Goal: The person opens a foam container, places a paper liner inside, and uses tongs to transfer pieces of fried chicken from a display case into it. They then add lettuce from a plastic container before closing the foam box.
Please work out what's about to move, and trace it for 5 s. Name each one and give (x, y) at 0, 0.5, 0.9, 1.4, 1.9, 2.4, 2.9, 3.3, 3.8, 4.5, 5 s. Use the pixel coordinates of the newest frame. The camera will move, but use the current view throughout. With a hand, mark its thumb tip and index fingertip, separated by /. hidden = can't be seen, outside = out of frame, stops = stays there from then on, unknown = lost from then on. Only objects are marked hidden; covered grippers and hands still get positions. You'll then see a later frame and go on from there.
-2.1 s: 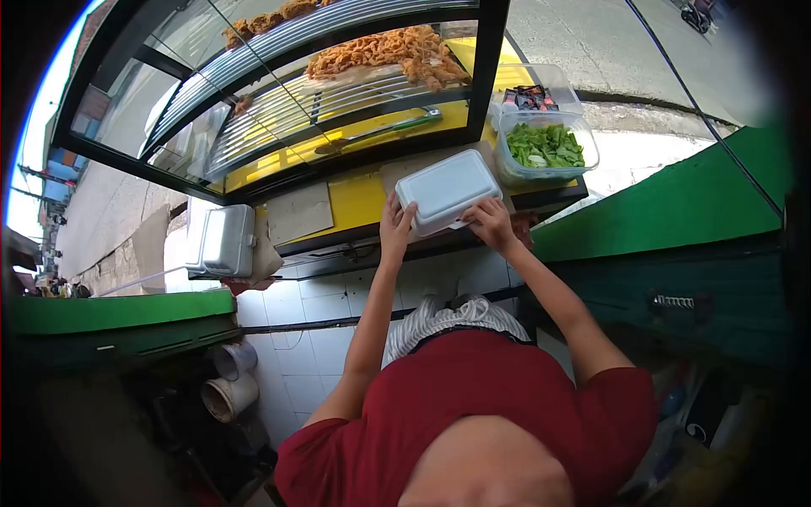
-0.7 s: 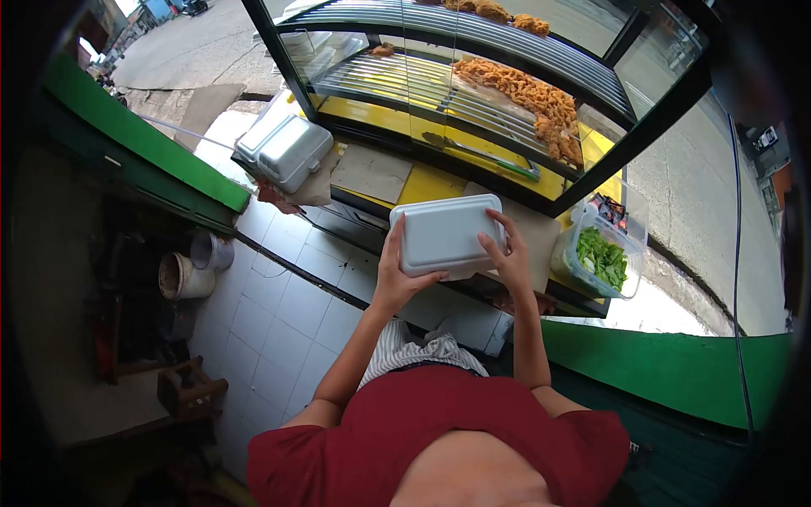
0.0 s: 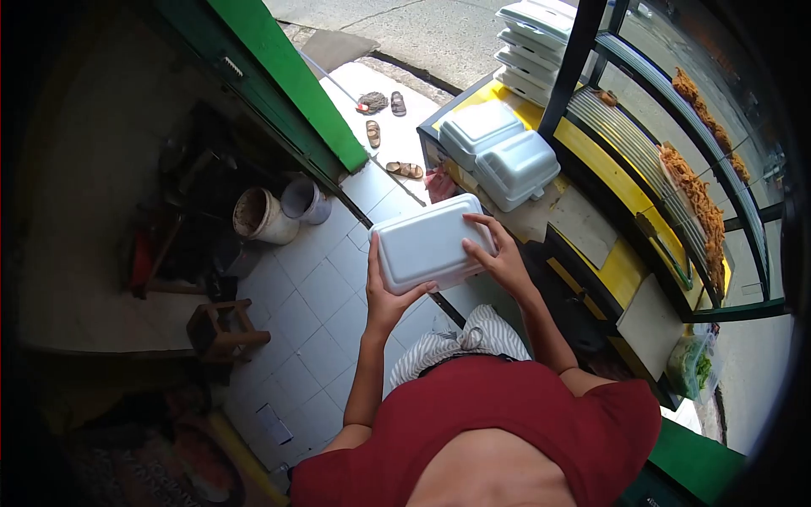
closed white foam container: (433, 243) (436, 119) (472, 84) (474, 75) (493, 82) (502, 95) (502, 93) (501, 96) (499, 97) (492, 87) (492, 87)
left hand: (432, 286)/(377, 234) (428, 149)/(393, 105) (458, 99)/(441, 62) (455, 82)/(453, 57) (477, 84)/(477, 71) (484, 100)/(487, 77) (486, 105)/(483, 76) (486, 103)/(475, 83) (469, 133)/(460, 106) (454, 141)/(446, 109) (429, 169)/(435, 119)
right hand: (467, 243)/(467, 220) (462, 114)/(475, 118) (500, 86)/(509, 99) (488, 82)/(508, 99) (510, 86)/(515, 115) (517, 104)/(525, 133) (517, 105)/(535, 121) (508, 109)/(538, 118) (501, 114)/(534, 114) (453, 149)/(474, 111) (450, 178)/(461, 136)

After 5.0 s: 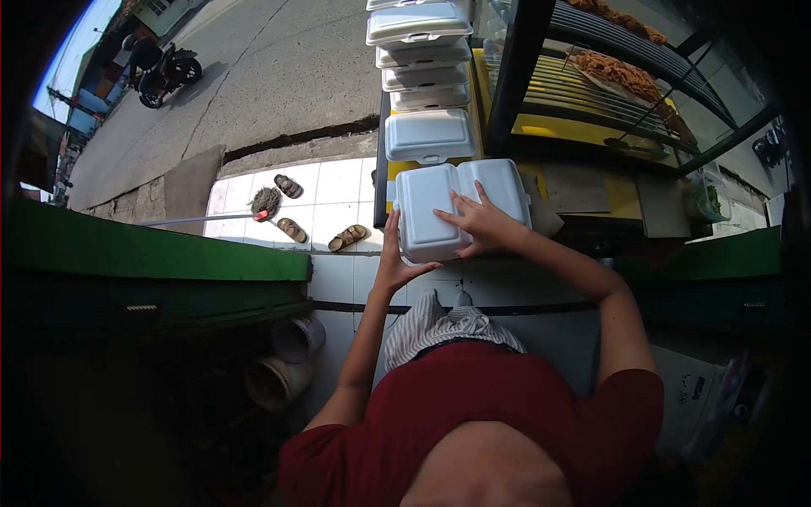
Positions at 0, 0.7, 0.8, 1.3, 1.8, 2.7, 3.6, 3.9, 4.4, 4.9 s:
open white foam container: (460, 205) (461, 206) (460, 206) (460, 198) (468, 162) (447, 172) (433, 186) (429, 188) (429, 187) (441, 175)
brown paper liner: (544, 215) (544, 215) (544, 215) (544, 215) hidden hidden (540, 219) (541, 217) (546, 199) (497, 163)
left hand: (437, 266)/(397, 212) (435, 260)/(391, 214) (435, 259)/(390, 213) (432, 257)/(402, 218) (434, 256)/(413, 217) (430, 202)/(398, 153) (421, 195)/(379, 152) (416, 199)/(376, 156) (416, 198)/(374, 156) (416, 177)/(358, 148)
right hand: (461, 257)/(436, 209) (460, 253)/(438, 227) (461, 252)/(439, 230) (462, 248)/(442, 232) (479, 193)/(465, 172) (495, 147)/(513, 108) (538, 203)/(550, 207) (541, 199)/(554, 202) (556, 179)/(562, 183) (519, 205)/(517, 193)

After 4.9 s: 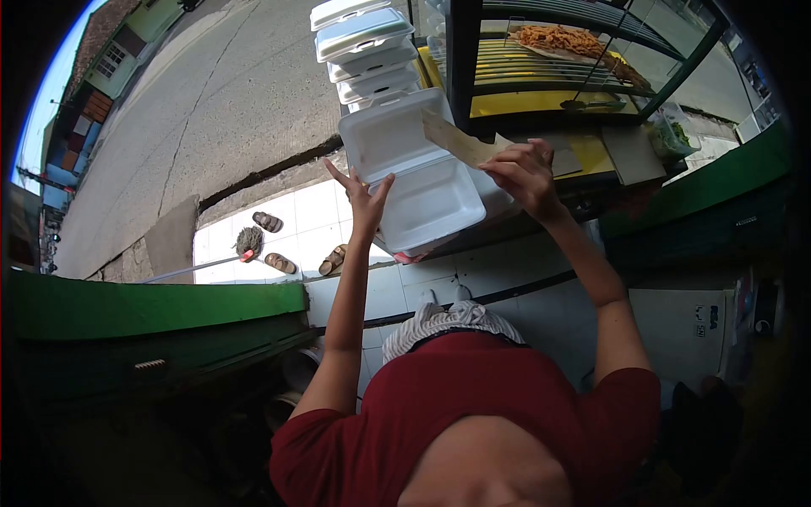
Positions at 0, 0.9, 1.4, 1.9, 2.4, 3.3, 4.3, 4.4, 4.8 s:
open white foam container: (412, 171) (411, 159) (410, 152) (406, 153) (398, 160) (398, 170) (394, 169) (391, 165) (423, 166)
brown paper liner: (461, 142) (427, 197) (427, 180) (417, 184) (406, 192) (420, 194) (409, 200) (404, 196) (434, 208)
left hand: (389, 176)/(329, 161) (372, 157)/(380, 154) (371, 158)/(380, 157) (365, 153)/(374, 154) (354, 161)/(330, 148) (428, 209)/(422, 189) (383, 202)/(363, 179) (382, 204)/(364, 177) (405, 201)/(386, 149)
right hand: (490, 175)/(486, 164) (460, 174)/(454, 159) (468, 151)/(458, 149) (455, 162)/(449, 152) (447, 177)/(434, 162) (429, 142)/(439, 129) (434, 176)/(417, 169) (435, 174)/(416, 166) (473, 198)/(456, 169)

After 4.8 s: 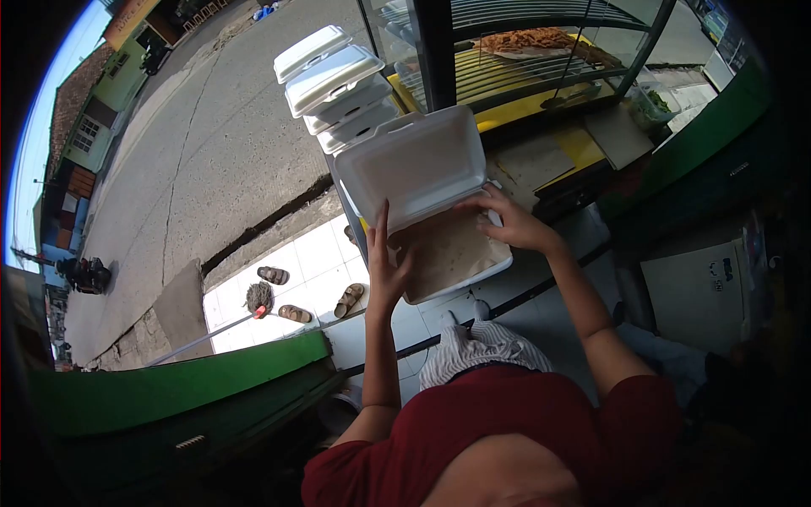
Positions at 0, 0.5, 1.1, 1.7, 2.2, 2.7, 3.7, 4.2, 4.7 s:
open white foam container: (426, 209) (563, 206) (657, 184) (629, 125) (627, 121) (626, 129) (605, 137) stops
brown paper liner: (446, 251) (565, 250) (659, 214) (640, 150) (641, 145) (641, 151) (621, 160) stops
metal tongs with green grip: (570, 98) (570, 98) (570, 98) (570, 98) (570, 98) (570, 98) (570, 98) (572, 94) (595, 108)
sliding glass door: hidden (603, 56) (603, 56) (606, 34) (596, 29) (551, 25) (487, 35) stops
left hand: (415, 248)/(385, 201) (532, 231)/(524, 177) (639, 196)/(632, 155) (616, 140)/(604, 105) (620, 142)/(604, 111) (620, 147)/(601, 120) (599, 156)/(579, 129) stops
right hand: (481, 231)/(459, 206) (583, 248)/(587, 221) (678, 210)/(677, 196) (655, 55)/(644, 48) (646, 51)/(635, 46) (627, 53)/(613, 45) (616, 84)/(613, 85) (586, 93)/(585, 83) (610, 115)/(610, 110)

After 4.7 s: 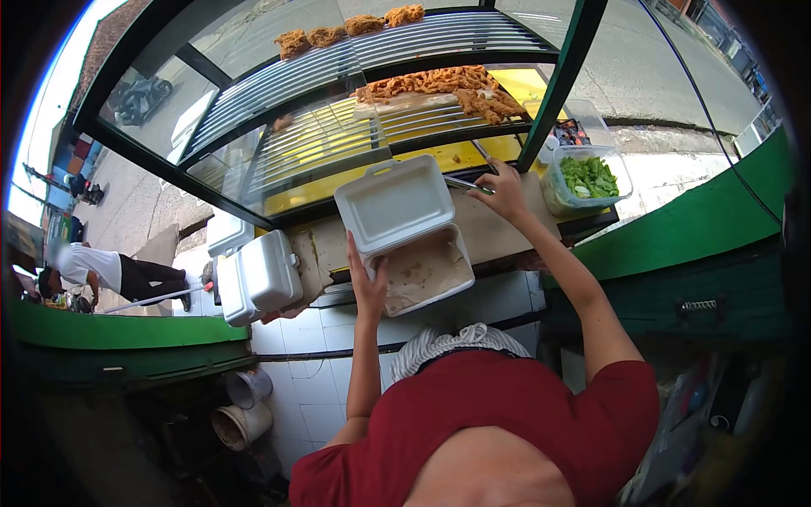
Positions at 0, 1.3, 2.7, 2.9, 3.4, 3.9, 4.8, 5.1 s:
open white foam container: (408, 237) (415, 246) (444, 242) (446, 241) (447, 245) (442, 242) (465, 210) (462, 200)
brown paper liner: (422, 271) (431, 279) (453, 275) (455, 274) (456, 277) (450, 273) (473, 249) (472, 236)
metal tongs with green grip: (466, 179) (519, 171) (524, 128) (522, 124) (513, 114) (512, 141) (520, 221) (512, 218)
fried chicken piece: hidden (475, 108) (475, 108) (477, 111) (467, 108) (451, 120) (466, 234) (458, 232)
left hand: (385, 261)/(348, 232) (394, 267)/(359, 240) (418, 261)/(390, 227) (421, 262)/(394, 227) (421, 263)/(394, 227) (417, 259)/(390, 226) (438, 225)/(416, 188) (429, 204)/(415, 178)
right hand: (471, 194)/(480, 185) (549, 200)/(550, 174) (544, 151)/(550, 142) (541, 146)/(548, 132) (528, 132)/(531, 112) (545, 172)/(540, 140) (560, 232)/(547, 212) (552, 225)/(537, 208)

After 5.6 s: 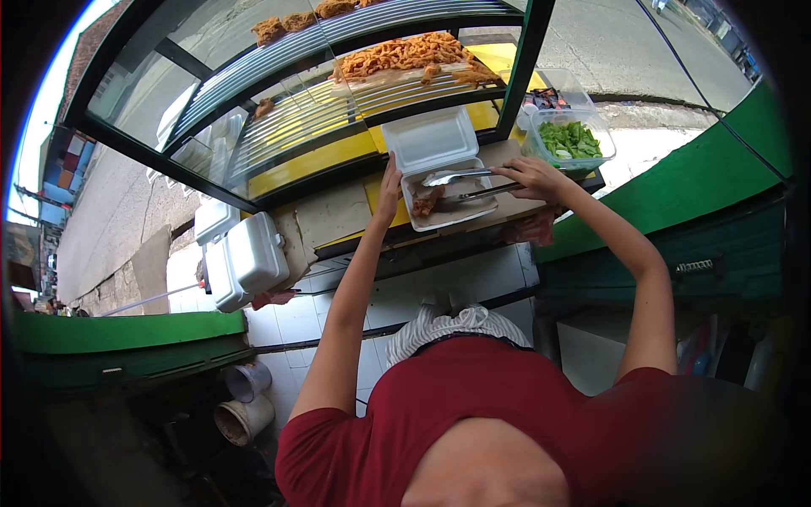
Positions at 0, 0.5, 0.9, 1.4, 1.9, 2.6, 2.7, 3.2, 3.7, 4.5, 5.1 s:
metal tongs with green grip: (474, 184) (472, 188) (471, 181) (475, 179) (495, 121) (410, 60) (410, 59) (410, 59) (418, 60) (428, 61) (431, 64)
left hand: (398, 170)/(390, 152) (396, 169)/(390, 152) (406, 176)/(394, 150) (402, 179)/(388, 153) (398, 183)/(384, 161) (398, 184)/(385, 166) stops
right hand: (514, 192)/(493, 169) (511, 194)/(490, 175) (508, 173)/(482, 164) (517, 178)/(491, 164) (534, 138)/(520, 114) (415, 60)/(406, 36) (415, 57)/(403, 36) (421, 65)/(414, 53) (432, 66)/(424, 54) (430, 69)/(438, 54) (439, 70)/(437, 63)

